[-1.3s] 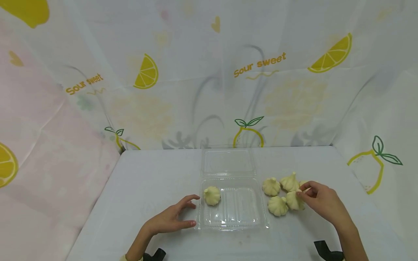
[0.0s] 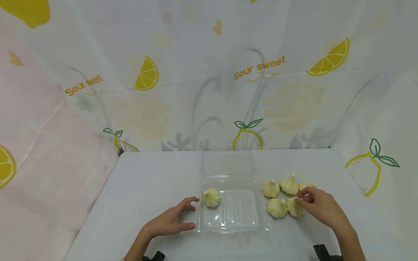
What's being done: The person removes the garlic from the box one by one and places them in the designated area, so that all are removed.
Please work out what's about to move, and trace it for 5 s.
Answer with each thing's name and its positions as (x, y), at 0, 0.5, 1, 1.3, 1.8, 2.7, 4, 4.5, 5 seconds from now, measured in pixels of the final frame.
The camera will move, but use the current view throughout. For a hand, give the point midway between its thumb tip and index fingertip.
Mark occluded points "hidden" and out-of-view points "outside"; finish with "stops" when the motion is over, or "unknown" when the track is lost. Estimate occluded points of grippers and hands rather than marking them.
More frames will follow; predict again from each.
right hand: (292, 201) (288, 196) (282, 191) (274, 186) (254, 181) (225, 185) (203, 192) (202, 194) (200, 195)

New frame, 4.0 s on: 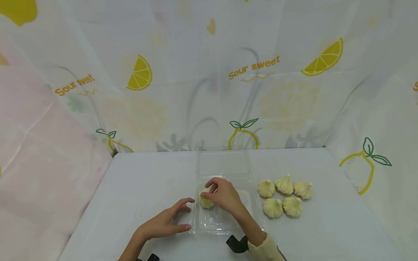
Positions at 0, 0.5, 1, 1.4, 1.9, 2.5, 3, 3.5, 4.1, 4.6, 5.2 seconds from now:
white garlic bulb: (206, 199) (206, 199) (206, 199) (206, 200) (206, 200) (213, 196) (225, 192) (239, 188) (261, 185) (278, 184) (292, 185)
right hand: (198, 193) (197, 195) (195, 196) (196, 196) (199, 194) (209, 189) (221, 186) (237, 182) (259, 179) (278, 176) (293, 178)

